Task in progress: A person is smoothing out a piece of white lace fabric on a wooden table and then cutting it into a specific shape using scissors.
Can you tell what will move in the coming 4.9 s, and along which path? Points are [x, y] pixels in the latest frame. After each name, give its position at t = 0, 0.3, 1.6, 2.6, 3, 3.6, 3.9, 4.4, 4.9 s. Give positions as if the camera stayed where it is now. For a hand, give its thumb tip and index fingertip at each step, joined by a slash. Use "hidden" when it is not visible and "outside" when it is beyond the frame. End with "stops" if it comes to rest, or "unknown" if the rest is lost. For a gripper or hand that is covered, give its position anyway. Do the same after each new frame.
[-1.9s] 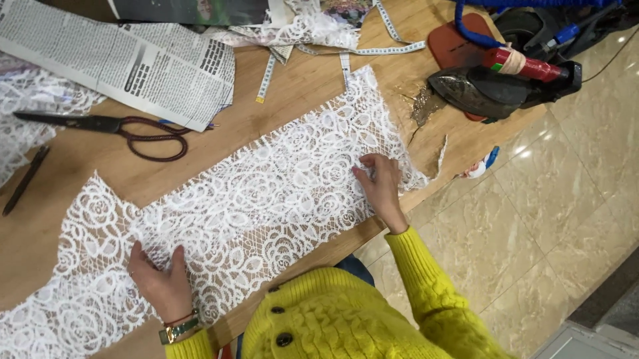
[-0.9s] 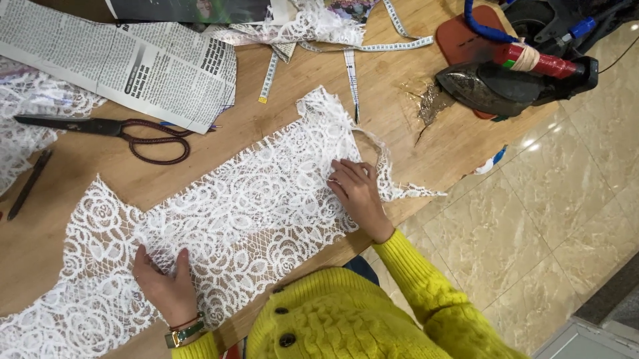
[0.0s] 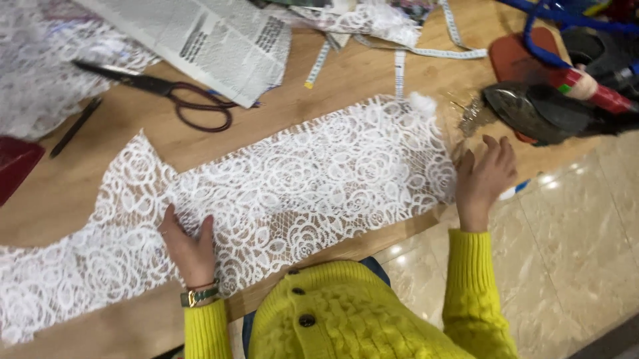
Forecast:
large shaped white lace piece: [220, 207] [227, 208] [239, 200] stops
right hand: [465, 149]/[480, 139] [405, 164]/[409, 152] [476, 56]/[478, 54] [500, 43]/[495, 26] [444, 69]/[437, 65] [426, 73]/[421, 71] [423, 94]/[409, 82] [420, 97]/[418, 93] [396, 129]/[401, 111]

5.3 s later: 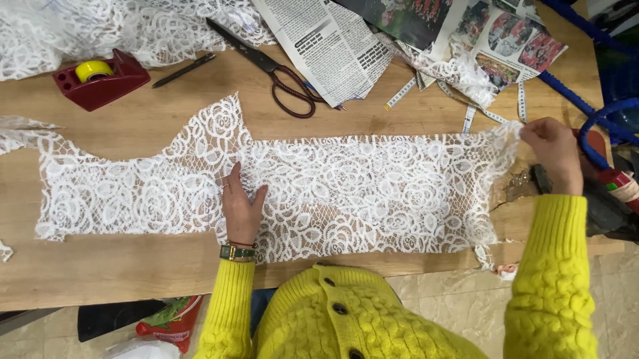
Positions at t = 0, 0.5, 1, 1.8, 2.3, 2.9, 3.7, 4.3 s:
narrow white lace strip: [349, 178] [349, 178] [368, 193] [384, 179] [358, 208] [350, 214] stops
left hand: [265, 186]/[238, 163] [264, 188]/[237, 166] [366, 226]/[345, 195] [270, 183]/[263, 165] [270, 195]/[239, 172] [260, 232]/[228, 213] [253, 235]/[226, 215] [250, 234]/[222, 214]
right hand: [522, 131]/[523, 130] [546, 113]/[572, 106] [361, 203]/[353, 191] [491, 165]/[490, 164] [434, 198]/[437, 207] [429, 212]/[458, 200] [432, 203]/[443, 197] [434, 202]/[439, 199]

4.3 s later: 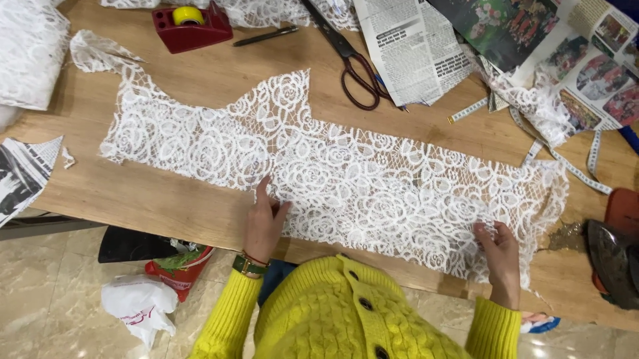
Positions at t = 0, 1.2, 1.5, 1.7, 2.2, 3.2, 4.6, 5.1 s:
narrow white lace strip: [382, 211] [376, 214] [373, 214] [374, 215] [372, 215] [370, 213] [368, 208] [376, 216]
left hand: [288, 205]/[268, 179] [286, 202]/[269, 174] [287, 202]/[271, 176] [286, 202]/[272, 177] [285, 203]/[269, 177] [271, 216]/[268, 205] [281, 220]/[273, 219] [280, 218]/[270, 218]
right hand: [477, 226]/[482, 224] [474, 245]/[485, 242] [468, 246]/[478, 245] [469, 247]/[477, 247] [475, 227]/[503, 217] [326, 213]/[331, 185] [392, 249]/[408, 237] [467, 255]/[489, 252]

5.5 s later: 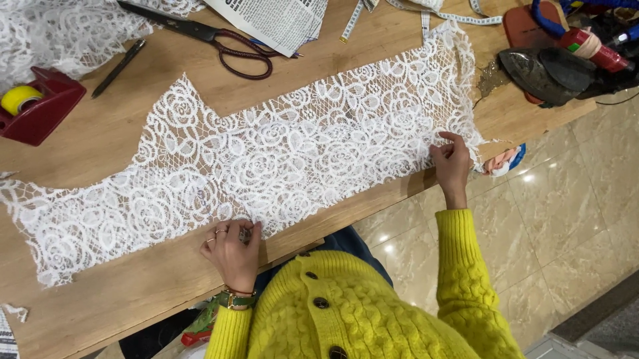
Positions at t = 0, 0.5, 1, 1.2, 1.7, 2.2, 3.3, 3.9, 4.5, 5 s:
narrow white lace strip: [337, 162] [336, 161] [326, 161] [322, 165] [322, 165] [322, 165] [322, 165] [319, 167] [330, 167] [330, 167]
left hand: [257, 222]/[249, 229] [257, 223]/[249, 228] [279, 208]/[257, 187] [285, 194]/[256, 171] [284, 193]/[253, 170] [285, 193]/[256, 171] [231, 247]/[208, 231] [241, 250]/[242, 233] [258, 219]/[254, 217] [255, 215]/[248, 220]
right hand: [431, 147]/[441, 135] [431, 145]/[444, 139] [330, 157]/[331, 128] [264, 190]/[245, 163] [265, 163]/[251, 129] [229, 175]/[211, 143] [252, 215]/[237, 193] [279, 227]/[270, 224] [291, 222]/[278, 220] [289, 220]/[277, 215]

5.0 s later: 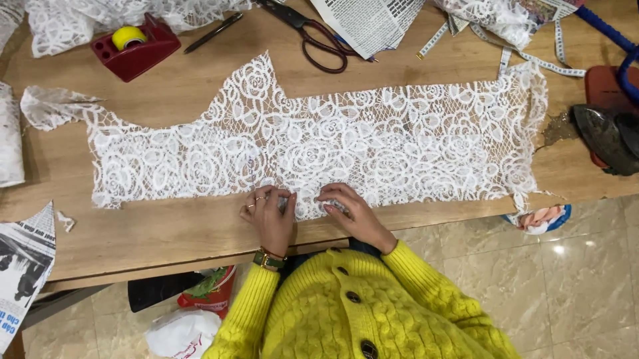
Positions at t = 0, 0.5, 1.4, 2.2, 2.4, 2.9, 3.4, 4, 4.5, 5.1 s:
left hand: [294, 195]/[287, 197] [294, 190]/[284, 187] [290, 193]/[279, 184] [297, 186]/[288, 188] [296, 185]/[288, 186] [293, 183]/[288, 186] [289, 180]/[285, 179] [350, 207]/[354, 181] [350, 207]/[355, 181] [368, 218]/[368, 185]
right hand: [327, 207]/[318, 199] [363, 186]/[357, 174] [466, 173]/[486, 158] [461, 172]/[480, 159] [462, 173]/[480, 159] [462, 171]/[481, 159] [463, 172]/[481, 159] [433, 172]/[449, 149] [443, 167]/[463, 144] [440, 162]/[457, 138]

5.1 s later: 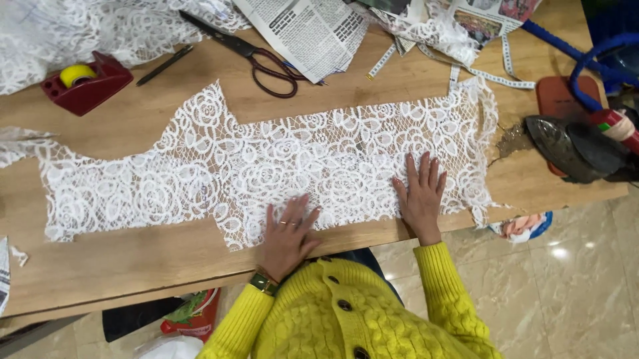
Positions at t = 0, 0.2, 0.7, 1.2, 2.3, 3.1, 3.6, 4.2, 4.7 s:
scissors with dark red handles: [244, 48] [244, 48] [244, 48] [244, 48] [244, 48] [244, 48] [244, 48] [238, 51] [239, 92]
left hand: [323, 239]/[320, 206] [330, 242]/[329, 210] [325, 242]/[318, 211] [320, 240]/[308, 215] [329, 245]/[315, 220] [323, 246]/[306, 223] [209, 247]/[200, 238] [203, 244]/[188, 230] [204, 242]/[190, 226]
right hand: [394, 180]/[409, 155] [394, 180]/[410, 155] [405, 181]/[419, 155] [374, 210]/[373, 187] [374, 208]/[371, 189] [367, 212]/[362, 199] [284, 129]/[283, 117] [280, 90]/[277, 68] [277, 138]/[277, 109]

